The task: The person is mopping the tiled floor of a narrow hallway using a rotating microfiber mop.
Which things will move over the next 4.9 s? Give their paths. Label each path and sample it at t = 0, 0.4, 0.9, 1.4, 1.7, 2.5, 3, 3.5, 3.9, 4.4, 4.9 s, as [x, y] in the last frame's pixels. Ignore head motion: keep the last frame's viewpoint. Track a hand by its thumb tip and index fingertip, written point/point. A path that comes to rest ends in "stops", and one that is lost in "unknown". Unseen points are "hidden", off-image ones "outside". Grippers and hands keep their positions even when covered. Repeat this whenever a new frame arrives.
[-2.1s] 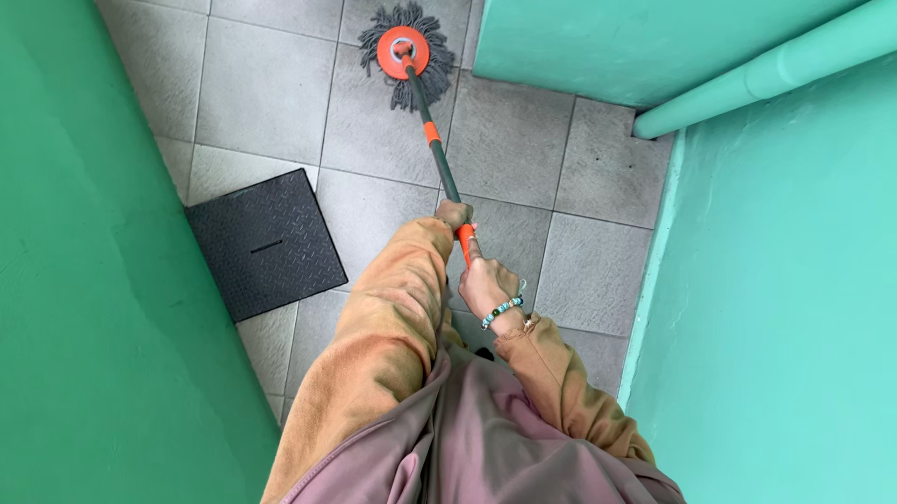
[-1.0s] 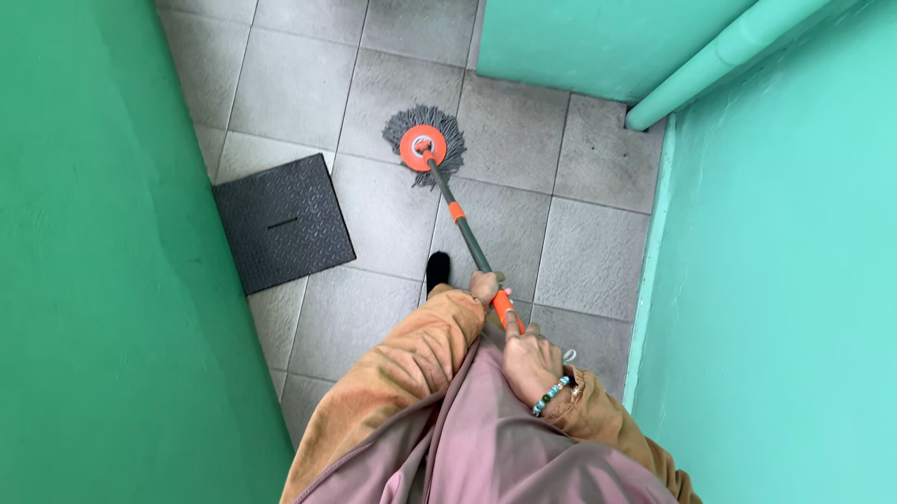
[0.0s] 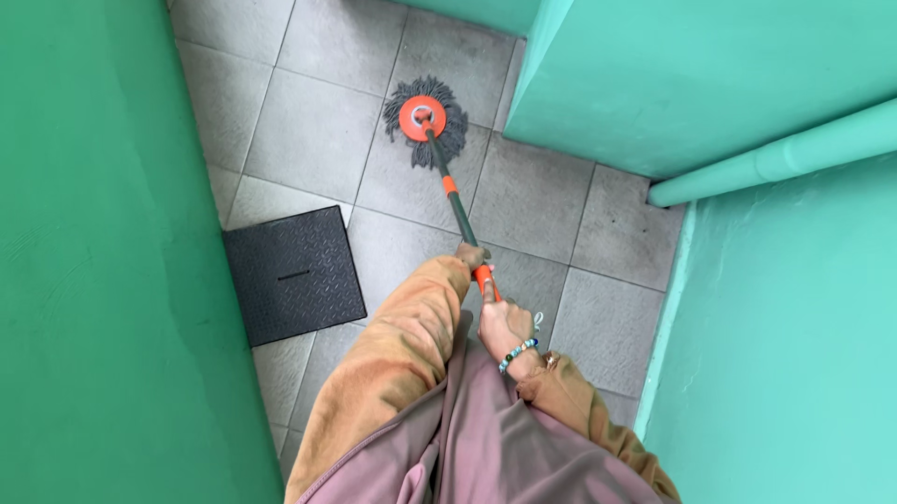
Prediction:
orange and gray spin mop: [448, 185] [453, 202] [468, 284] [463, 301] [455, 278] [432, 170] [460, 234] [531, 339] [538, 371] [515, 317] [473, 218]
left hand: [489, 251]/[486, 258] [485, 273]/[484, 275] [510, 351]/[509, 352] [502, 352]/[504, 356] [495, 335]/[492, 345] [465, 246]/[458, 246] [493, 303]/[486, 305] [561, 387]/[558, 387] [560, 419]/[559, 419] [525, 382]/[517, 380] [477, 285]/[471, 283]
right hand: [492, 314]/[492, 280] [495, 338]/[491, 304] [521, 447]/[520, 406] [504, 464]/[504, 415] [495, 444]/[496, 394] [470, 312]/[472, 271] [513, 385]/[511, 343] outside/[588, 477] outside [535, 488]/[543, 448] [470, 362]/[483, 321]

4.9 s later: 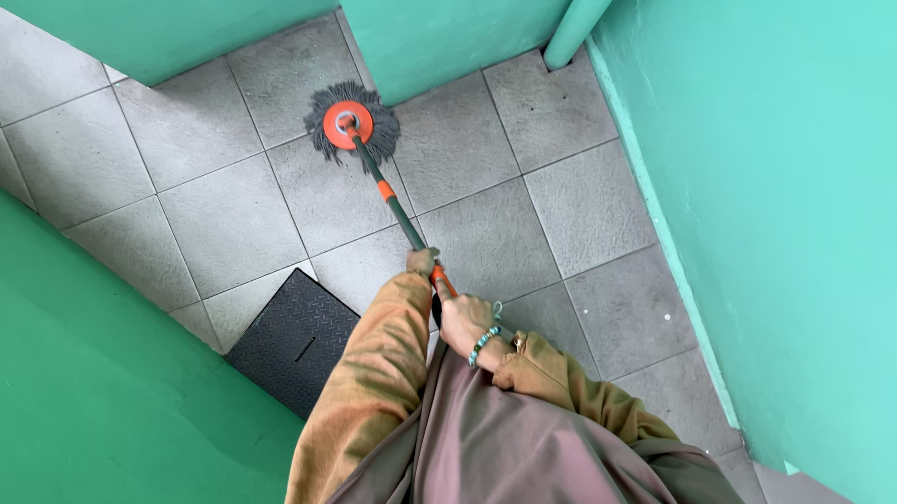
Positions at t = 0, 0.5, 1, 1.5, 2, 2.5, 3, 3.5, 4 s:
orange and gray spin mop: [385, 190] [378, 187] [437, 256] [454, 298] [402, 257] [379, 224] [390, 236] [387, 310] [386, 356]
left hand: [437, 246]/[432, 247] [433, 246]/[430, 251] [501, 300]/[502, 306] [533, 327]/[518, 325] [488, 290]/[482, 293] [457, 256]/[461, 263] [458, 264]/[469, 268] [466, 320]/[468, 321] [465, 373]/[458, 373]
right hand: [453, 318]/[444, 276] [451, 310]/[438, 277] [541, 383]/[517, 349] [582, 447]/[561, 403] [523, 377]/[499, 339] [492, 331]/[464, 292] [508, 343]/[479, 311] [525, 417]/[489, 382] [506, 482]/[476, 438]

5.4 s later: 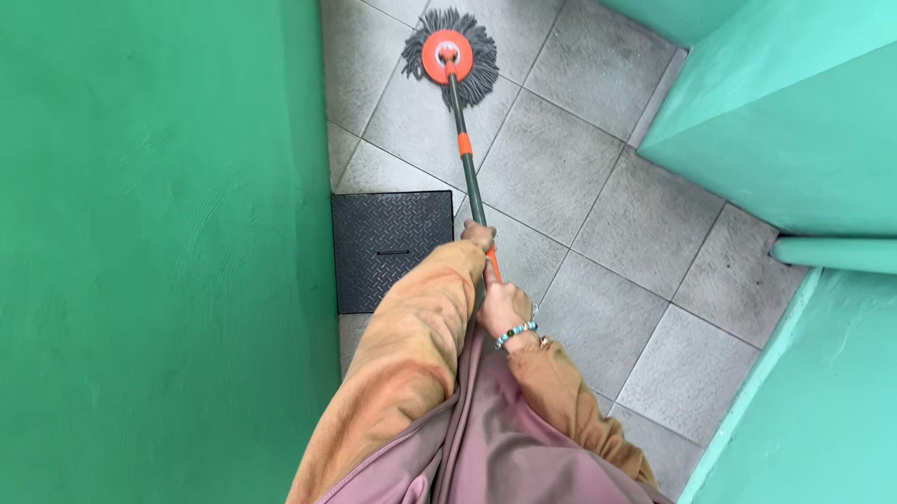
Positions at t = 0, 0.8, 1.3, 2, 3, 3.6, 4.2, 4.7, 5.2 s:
orange and gray spin mop: [464, 144] [446, 297] [429, 245] [410, 162] [399, 310] [394, 249] [390, 180] [388, 240] [397, 286]
left hand: [492, 230]/[476, 226] [499, 352]/[484, 346] [481, 315]/[462, 309] [456, 238]/[443, 237] [447, 366]/[433, 360] [444, 317]/[429, 314] [440, 258]/[425, 256] [440, 311]/[422, 306] [452, 350]/[430, 342]
right hand: [481, 300]/[490, 257] [508, 471]/[493, 415] [496, 399]/[486, 355] [453, 307]/[450, 264] [447, 484]/[439, 428] [448, 413]/[442, 362] [446, 342]/[440, 288] [440, 405]/[435, 355] [464, 463]/[453, 410]

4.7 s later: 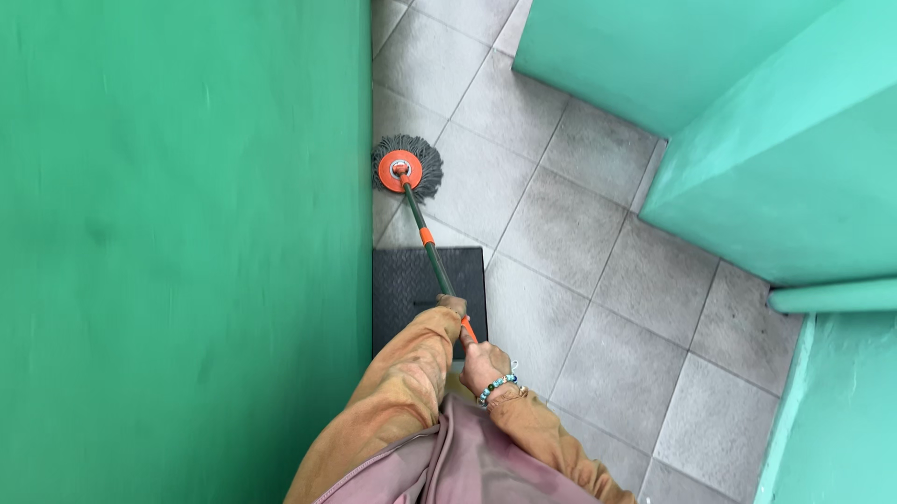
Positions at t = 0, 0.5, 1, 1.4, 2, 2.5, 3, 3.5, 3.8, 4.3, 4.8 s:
orange and gray spin mop: [426, 235] [433, 272] [432, 264] [425, 222] [421, 199] [440, 263] [496, 299] [514, 264] [499, 201] [487, 189] [458, 230]
left hand: [467, 303]/[452, 302] [478, 338]/[458, 334] [463, 337]/[447, 329] [450, 296]/[443, 295] [457, 267]/[445, 265] [482, 332]/[464, 326] [538, 374]/[512, 360] [538, 345]/[515, 332] [516, 279]/[500, 274] [502, 268]/[494, 269] [497, 296]/[494, 302]
right hand: [470, 370]/[466, 327] [492, 420]/[482, 373] [474, 416]/[471, 366] [453, 361]/[456, 319] [457, 327]/[457, 289] [491, 397]/[480, 355] [551, 476]/[550, 422] [543, 419]/[544, 374] [520, 329]/[518, 293] [487, 312]/[494, 293] [495, 363]/[490, 318]

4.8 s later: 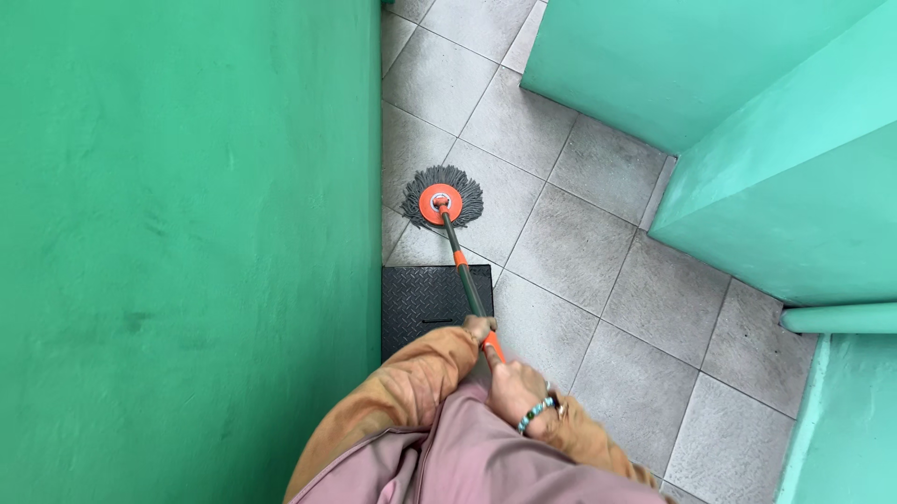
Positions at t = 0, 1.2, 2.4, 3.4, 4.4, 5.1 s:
orange and gray spin mop: [460, 258] [463, 143] [453, 202] [450, 138] [455, 193] [438, 140]
left hand: [499, 321]/[495, 327] [509, 205]/[504, 218] [492, 275]/[496, 276] [494, 202]/[498, 203] [494, 275]/[496, 282] [481, 216]/[478, 222]
right hand: [497, 389]/[492, 344] [515, 234]/[506, 208] [481, 303]/[484, 282] [490, 218]/[490, 201] [487, 301]/[493, 281] [474, 241]/[482, 231]

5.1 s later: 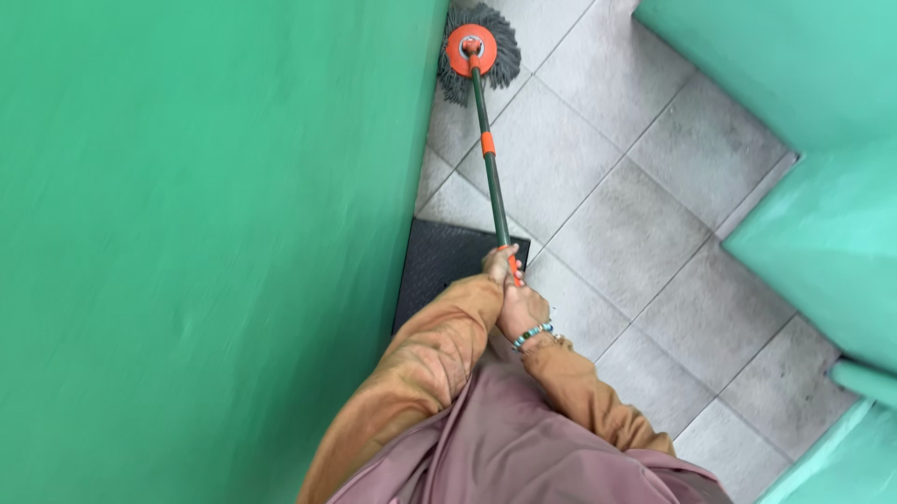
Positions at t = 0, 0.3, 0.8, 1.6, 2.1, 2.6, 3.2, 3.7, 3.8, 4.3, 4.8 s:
orange and gray spin mop: [488, 143] [487, 98] [497, 133] [474, 252] [476, 159] [496, 69] [491, 161] [483, 270] [482, 273] [515, 212] [531, 156]
left hand: [516, 247]/[512, 249] [510, 195]/[511, 196] [515, 231]/[516, 233] [506, 326]/[504, 335] [501, 239]/[496, 246] [511, 165]/[506, 164] [495, 271]/[486, 251] [476, 352]/[473, 343] [488, 351]/[484, 347] [516, 299]/[514, 294] [515, 251]/[519, 262]
right hand: [495, 298]/[509, 284] [495, 236]/[502, 230] [497, 281]/[510, 264] [471, 418]/[488, 404] [477, 297]/[490, 286] [494, 197]/[503, 189] [462, 322]/[481, 280] [432, 416]/[442, 396] [441, 416]/[448, 413] [492, 350]/[506, 322] [499, 293]/[515, 271]

